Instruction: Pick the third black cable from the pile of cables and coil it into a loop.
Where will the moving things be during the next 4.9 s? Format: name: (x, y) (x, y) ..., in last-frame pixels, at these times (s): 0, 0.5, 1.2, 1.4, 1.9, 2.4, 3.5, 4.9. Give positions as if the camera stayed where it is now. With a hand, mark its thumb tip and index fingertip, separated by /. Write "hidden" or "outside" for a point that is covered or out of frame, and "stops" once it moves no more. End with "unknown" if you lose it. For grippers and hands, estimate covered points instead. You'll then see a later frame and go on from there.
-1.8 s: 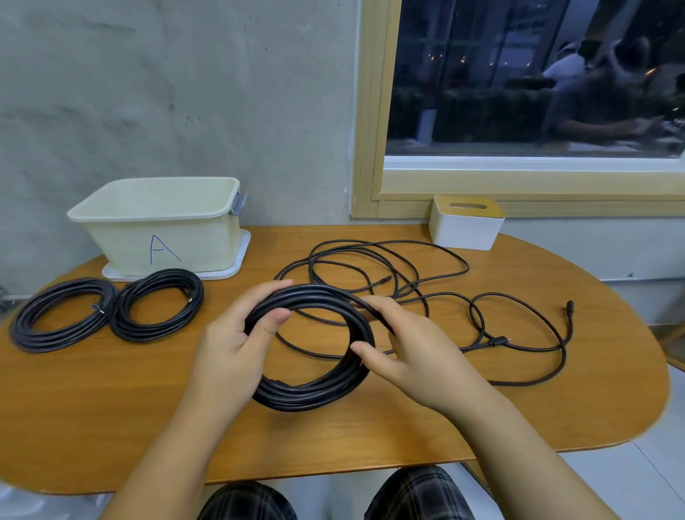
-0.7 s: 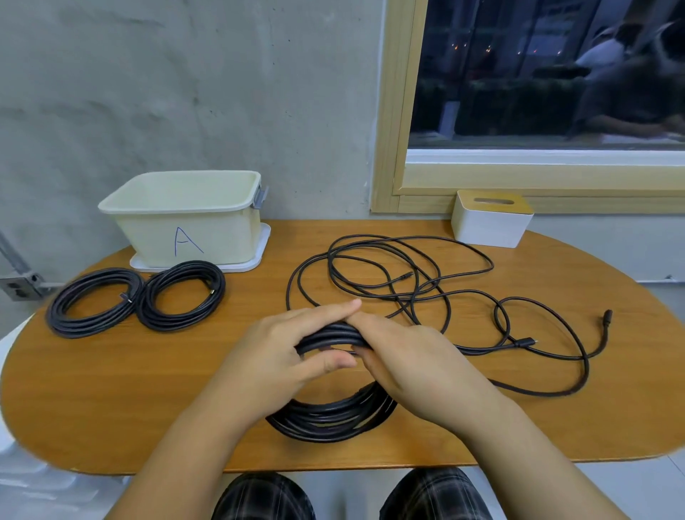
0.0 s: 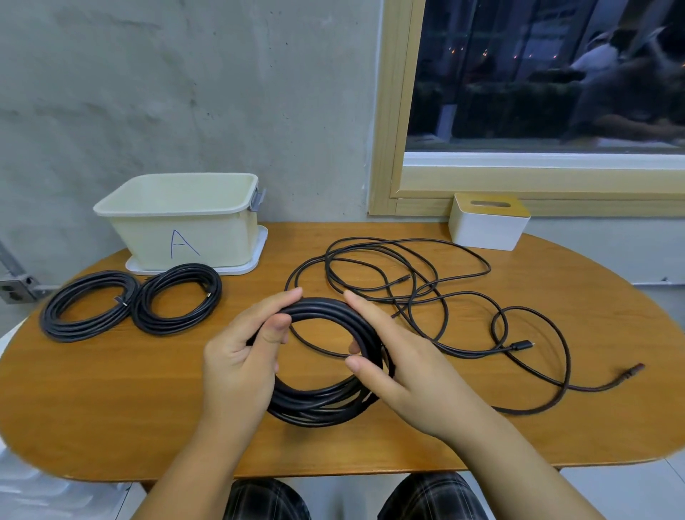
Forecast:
black cable: (321, 362) (330, 378) (330, 388) (322, 361) (327, 370) (328, 396) (336, 390) (331, 404)
left hand: (284, 315)/(299, 288) (302, 337)/(313, 291) (318, 339)/(324, 299) (273, 318)/(284, 286) (321, 340)/(309, 292) (335, 348)/(341, 301) (352, 369)/(351, 302) (352, 376)/(360, 307)
right hand: (338, 360)/(339, 289) (346, 350)/(324, 297) (338, 370)/(329, 314) (347, 362)/(342, 285) (359, 357)/(335, 300) (339, 363)/(329, 313) (336, 373)/(331, 331) (337, 379)/(333, 341)

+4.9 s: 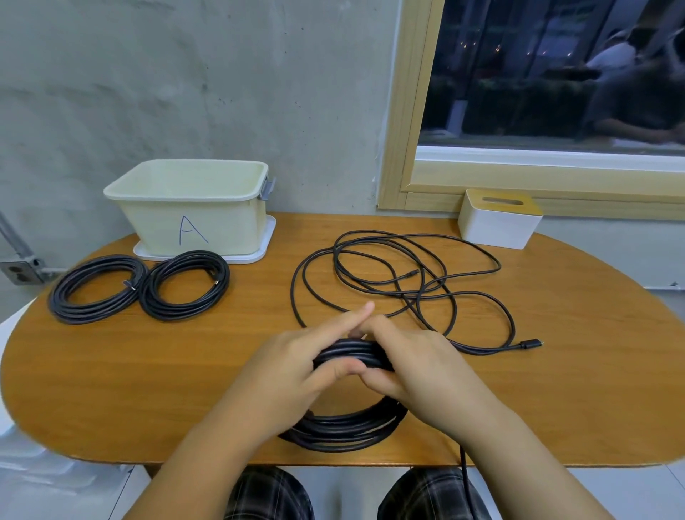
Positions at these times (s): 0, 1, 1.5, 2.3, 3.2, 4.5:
black cable: (345, 395) (336, 352) (348, 381) (341, 354) (336, 348) (341, 375)
left hand: (367, 367)/(377, 298) (297, 315)/(308, 275) (357, 341)/(366, 289) (303, 312)/(310, 274) (303, 297)/(306, 281) (321, 336)/(321, 281)
right hand: (350, 370)/(346, 332) (369, 328)/(356, 279) (354, 347)/(348, 306) (366, 334)/(360, 277) (362, 341)/(369, 275) (358, 350)/(357, 327)

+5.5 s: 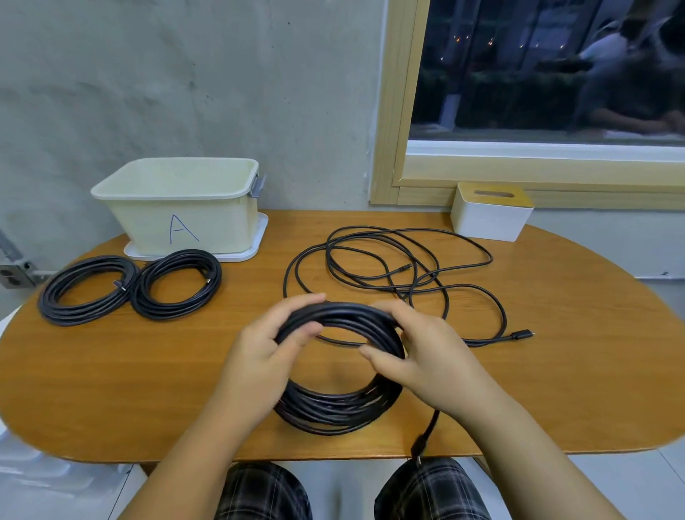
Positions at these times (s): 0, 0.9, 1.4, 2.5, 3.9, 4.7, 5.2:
black cable: (339, 368) (347, 379) (338, 371) (347, 381) (336, 368) (327, 388) (307, 392)
left hand: (324, 319)/(330, 296) (371, 362)/(375, 302) (336, 347)/(342, 305) (375, 361)/(378, 298) (342, 337)/(342, 289) (304, 326)/(310, 333) (286, 349)/(289, 320)
right hand: (355, 349)/(352, 305) (348, 365)/(345, 332) (392, 306)/(381, 311) (343, 355)/(351, 329) (348, 351)/(341, 328) (322, 333)/(321, 333) (317, 304)/(324, 336)

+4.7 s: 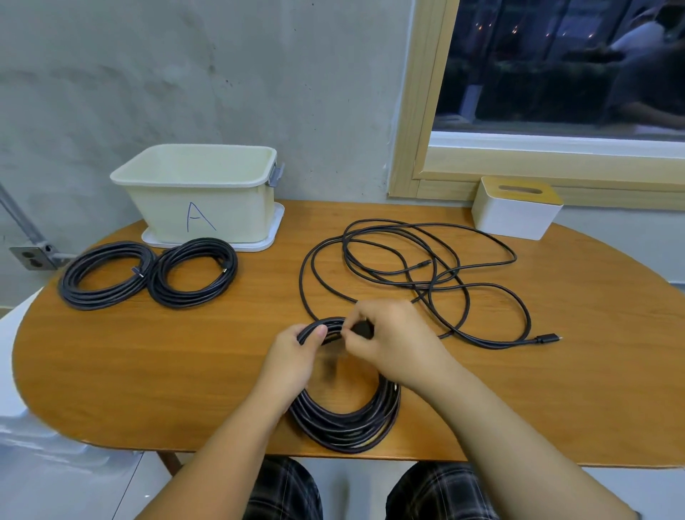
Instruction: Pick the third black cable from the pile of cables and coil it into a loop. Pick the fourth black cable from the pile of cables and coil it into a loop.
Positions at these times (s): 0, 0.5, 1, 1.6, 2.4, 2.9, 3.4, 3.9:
black cable: (345, 386) (315, 380) (211, 366) (147, 374) (145, 385) (101, 370) (10, 345) (31, 340)
left hand: (322, 320)/(327, 328) (303, 343)/(306, 314) (205, 337)/(210, 309) (160, 334)/(170, 299) (208, 448)/(212, 391) (181, 408)/(176, 395) (119, 357)/(100, 357) (119, 367)/(100, 342)
right hand: (342, 329)/(341, 329) (335, 298)/(342, 332) (243, 303)/(244, 313) (216, 297)/(213, 312) (234, 322)/(229, 333) (197, 317)/(191, 328) (109, 298)/(114, 310) (143, 296)/(144, 283)

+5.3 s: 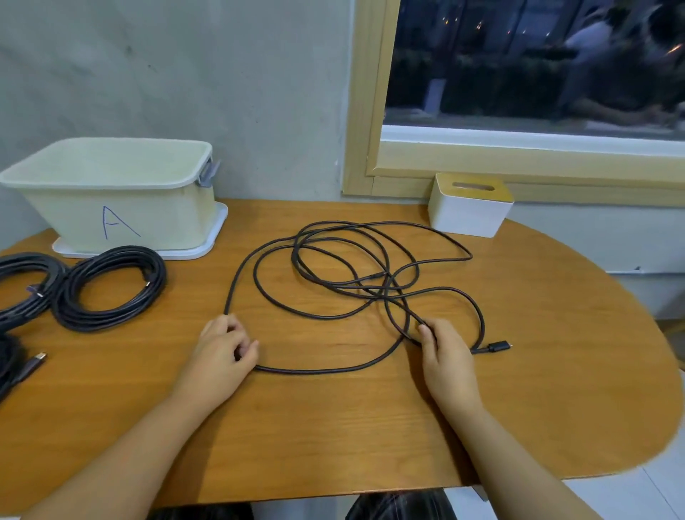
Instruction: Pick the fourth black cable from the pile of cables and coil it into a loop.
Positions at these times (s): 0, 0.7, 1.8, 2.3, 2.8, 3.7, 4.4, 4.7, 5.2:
black cable: (355, 292) (342, 295) (347, 301) (350, 302) (344, 297) (333, 285) (322, 301) (323, 303) (329, 303)
left hand: (256, 343)/(240, 360) (382, 341)/(382, 311) (324, 307)/(332, 299) (291, 315)/(287, 327) (352, 341)/(366, 299) (232, 280)/(242, 280) (285, 380)/(280, 377) (288, 390)/(284, 385) (223, 351)/(176, 325)
right hand: (420, 325)/(413, 324) (440, 355)/(435, 339) (457, 316)/(457, 307) (434, 325)/(438, 322) (391, 364)/(371, 343) (408, 342)/(386, 319) (325, 387)/(327, 384) (322, 380)/(311, 354) (339, 363)/(320, 339)

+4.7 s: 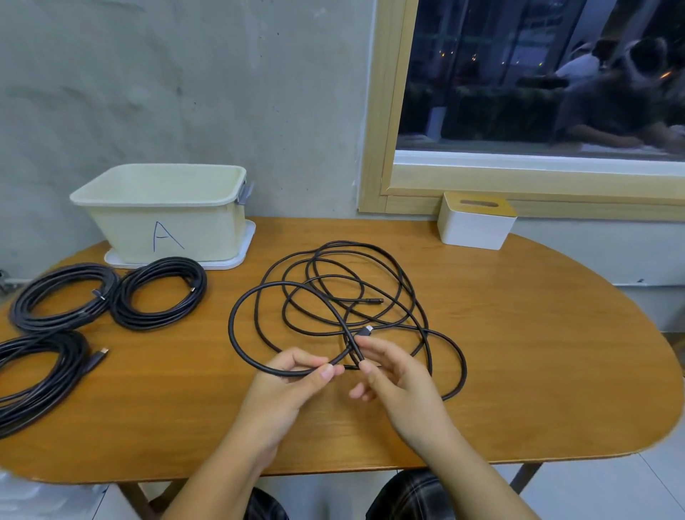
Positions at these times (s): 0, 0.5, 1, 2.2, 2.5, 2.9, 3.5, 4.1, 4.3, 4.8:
black cable: (340, 313) (345, 312) (349, 321) (342, 340) (344, 340) (348, 334) (341, 327) (342, 316) stops
left hand: (332, 370)/(328, 367) (275, 339)/(230, 319) (347, 354)/(357, 337) (307, 346)/(318, 325) (310, 345)/(303, 295) (336, 372)/(360, 338) (269, 323)/(285, 324) (258, 313)/(281, 304) (266, 315)/(283, 296) (267, 320)/(286, 302)
right hand: (360, 363)/(352, 339) (374, 349)/(360, 325) (353, 370)/(345, 362) (348, 364)/(325, 360) (348, 360)/(333, 365) (340, 370)/(319, 362) (360, 362)/(351, 371) (373, 347)/(364, 366) (371, 340)/(354, 347) (373, 328)/(348, 329)

